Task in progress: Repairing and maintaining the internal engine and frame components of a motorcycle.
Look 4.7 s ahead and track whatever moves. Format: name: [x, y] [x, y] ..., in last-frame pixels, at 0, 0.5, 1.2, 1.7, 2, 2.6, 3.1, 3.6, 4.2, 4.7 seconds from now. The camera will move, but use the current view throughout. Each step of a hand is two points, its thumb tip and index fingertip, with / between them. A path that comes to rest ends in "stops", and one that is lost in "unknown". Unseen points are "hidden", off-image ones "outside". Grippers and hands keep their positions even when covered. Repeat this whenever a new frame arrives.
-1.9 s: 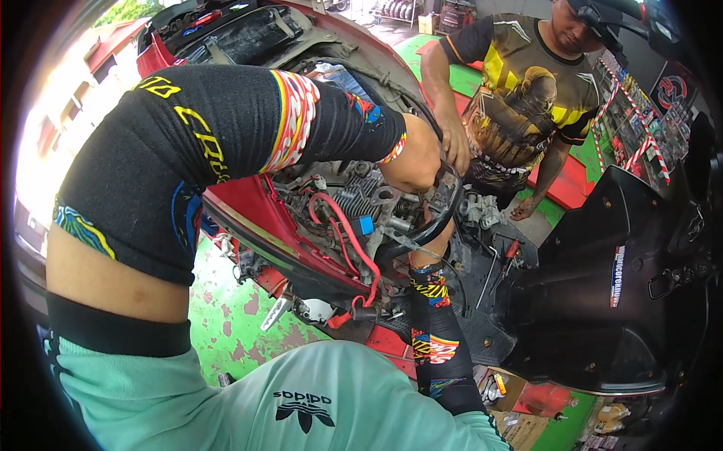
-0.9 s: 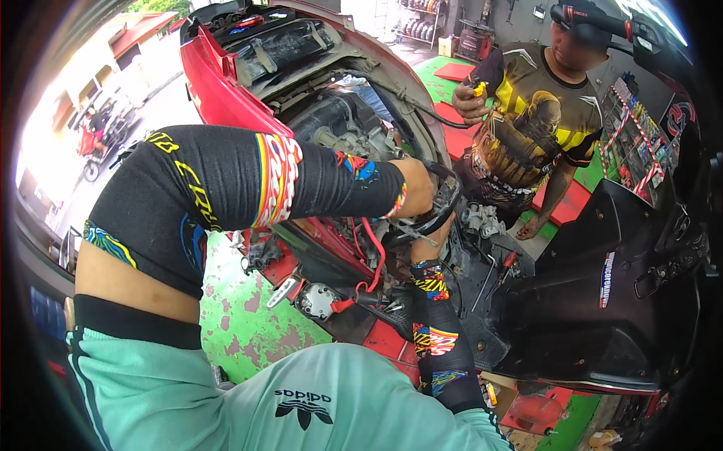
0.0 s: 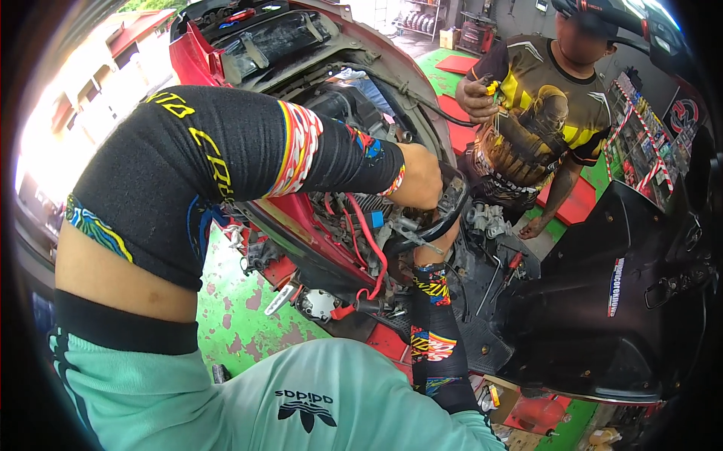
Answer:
silver L-shaped socket wrench: hidden hidden hidden hidden hidden [424, 182] [428, 232] [409, 222] [384, 223] [386, 191]
left hand: [413, 196]/[415, 191] [414, 192]/[415, 186] [416, 191]/[416, 181] [418, 187]/[421, 182] [418, 184]/[421, 183] [404, 169]/[408, 172] [386, 215]/[395, 214] [355, 198]/[384, 198] [319, 191]/[365, 190] [335, 183]/[359, 181]
right hand: [430, 206]/[440, 192] [429, 207]/[440, 194] [428, 209]/[440, 195] [436, 210]/[445, 195] [451, 216]/[449, 208] [423, 213]/[430, 213] [431, 222]/[437, 214] [432, 219]/[439, 214] [437, 224]/[448, 214] [429, 212]/[436, 211]

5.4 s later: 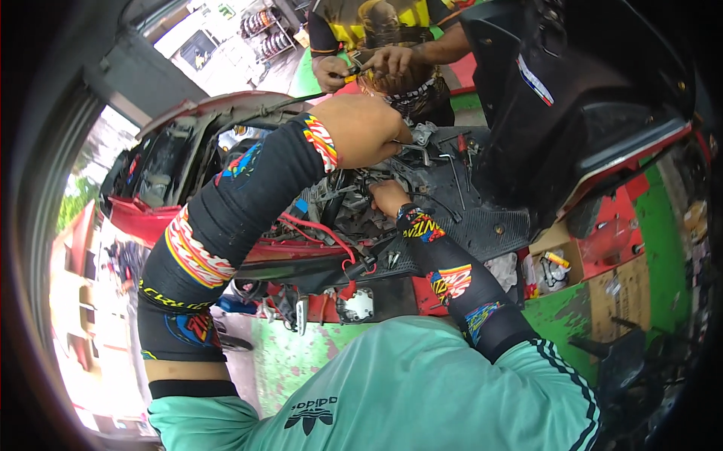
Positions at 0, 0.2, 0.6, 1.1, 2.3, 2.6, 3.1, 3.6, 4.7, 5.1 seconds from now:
silver L-shaped socket wrench: [413, 148] [418, 150] hidden hidden [365, 169] [366, 170] hidden hidden hidden hidden
left hand: [389, 150]/[401, 141] [398, 151]/[407, 147] [376, 154]/[372, 152] [367, 173]/[364, 166] [365, 150]/[367, 141] [364, 151]/[366, 144] [366, 167]/[364, 162] [381, 182]/[363, 170] [372, 182]/[364, 174] [369, 205]/[363, 195]
right hand: [371, 185]/[373, 198] [359, 191]/[366, 199] [357, 196]/[362, 203] [376, 178]/[371, 177] [368, 198]/[364, 192] [367, 199]/[364, 193] [378, 183]/[375, 178] [373, 192]/[372, 184] [366, 190]/[364, 202] [366, 195]/[361, 201]

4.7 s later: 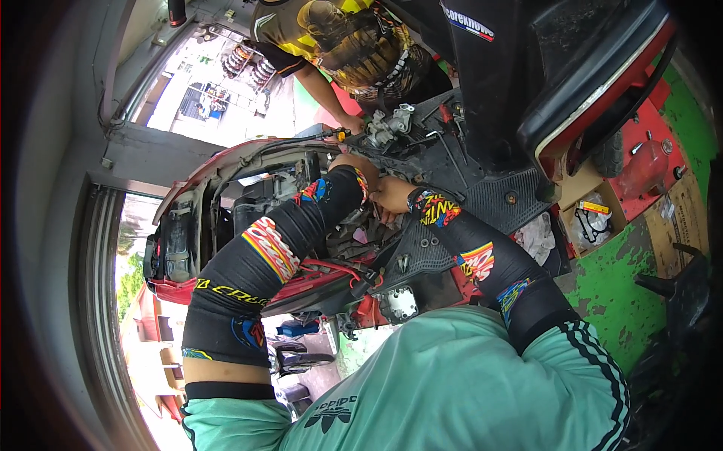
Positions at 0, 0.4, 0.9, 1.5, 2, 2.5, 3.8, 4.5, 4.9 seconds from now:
silver L-shaped socket wrench: hidden hidden hidden hidden hidden hidden [358, 178] [372, 188] [362, 192]
left hand: [368, 188]/[361, 181] [373, 211]/[366, 201] [375, 210]/[366, 199] [363, 204]/[366, 192] [359, 203]/[363, 192] [358, 195]/[355, 187] [349, 146]/[348, 146] [357, 182]/[353, 178] [364, 191]/[359, 186]
right hand: [369, 195]/[374, 205] [370, 200]/[370, 206] [374, 200]/[375, 201] [371, 195]/[373, 194] [371, 197]/[371, 198] [371, 197]/[367, 198] [360, 201]/[369, 204] [377, 190]/[371, 183] [370, 194]/[374, 194]

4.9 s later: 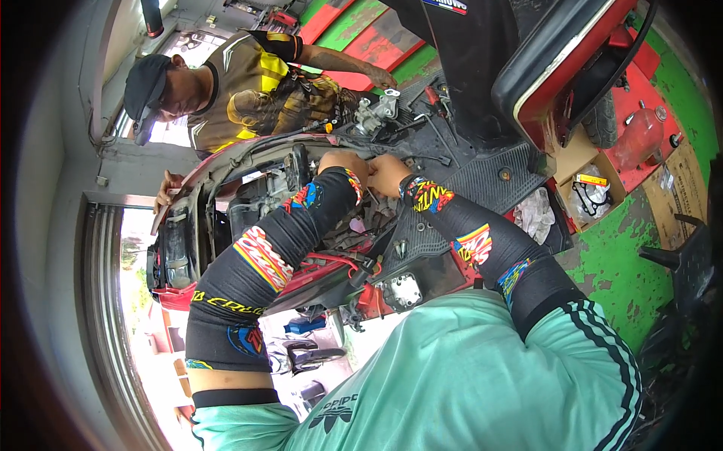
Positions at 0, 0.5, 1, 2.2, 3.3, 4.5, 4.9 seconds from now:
silver L-shaped socket wrench: [354, 182] [341, 188] [328, 194] hidden [346, 169] [347, 170] hidden
left hand: [356, 180]/[351, 176] [360, 179]/[348, 173] [362, 197]/[357, 188] [353, 180]/[348, 171] [320, 147]/[334, 145] [329, 152]/[333, 151] [353, 173]/[350, 169]
right hand: [363, 182]/[367, 182] [362, 183]/[363, 180] [370, 190]/[363, 186] [369, 189]/[359, 179] [359, 193]/[364, 193] [356, 187]/[360, 189] [368, 173]/[371, 160]

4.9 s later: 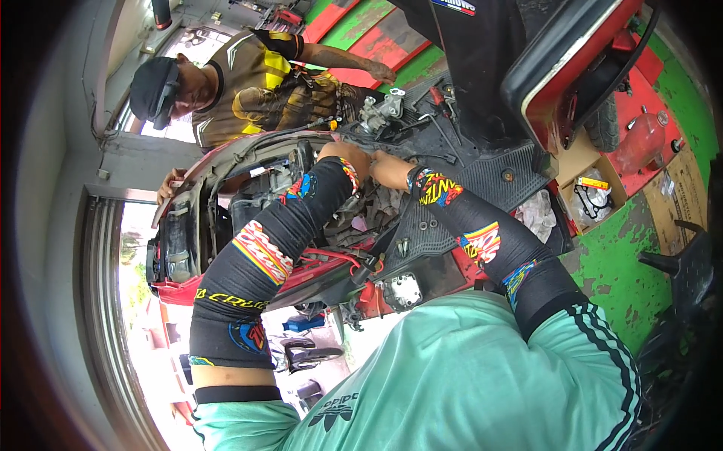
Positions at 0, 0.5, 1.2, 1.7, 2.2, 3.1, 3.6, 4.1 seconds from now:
left hand: [357, 171]/[353, 167] [360, 177]/[354, 170] [360, 181]/[355, 172] [359, 177]/[354, 169] [364, 188]/[359, 184] [366, 195]/[360, 187] [366, 189]/[360, 185] [361, 174]/[355, 166]
right hand: [372, 171]/[374, 158] [370, 182]/[365, 175] [369, 184]/[367, 184] [370, 187]/[365, 177] stops

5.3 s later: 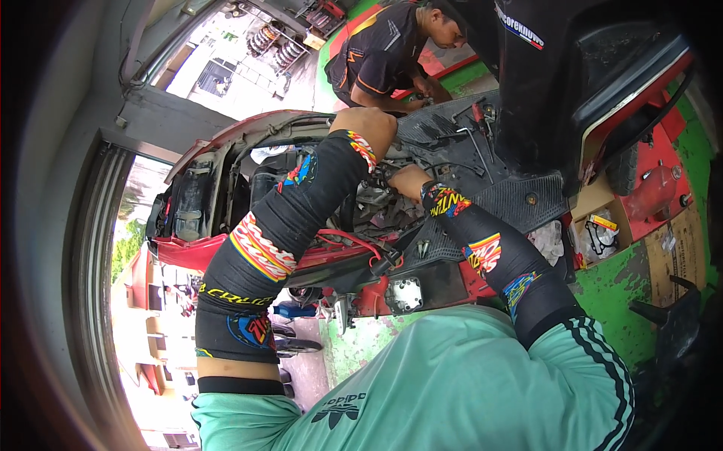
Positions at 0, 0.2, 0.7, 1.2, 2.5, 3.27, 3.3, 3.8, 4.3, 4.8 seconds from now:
left hand: [377, 136]/[379, 134] [378, 138]/[378, 136] [376, 142]/[376, 140] [377, 141]/[376, 141] [378, 145]/[375, 144] [390, 169]/[386, 163] [390, 170]/[387, 164] [391, 177]/[387, 169] stops
right hand: [392, 184]/[394, 186] [390, 183]/[392, 184] [391, 184]/[395, 185] [388, 182]/[390, 188] [387, 184]/[392, 189] [400, 173]/[399, 166] [400, 175]/[399, 166] [394, 181]/[392, 179] stops

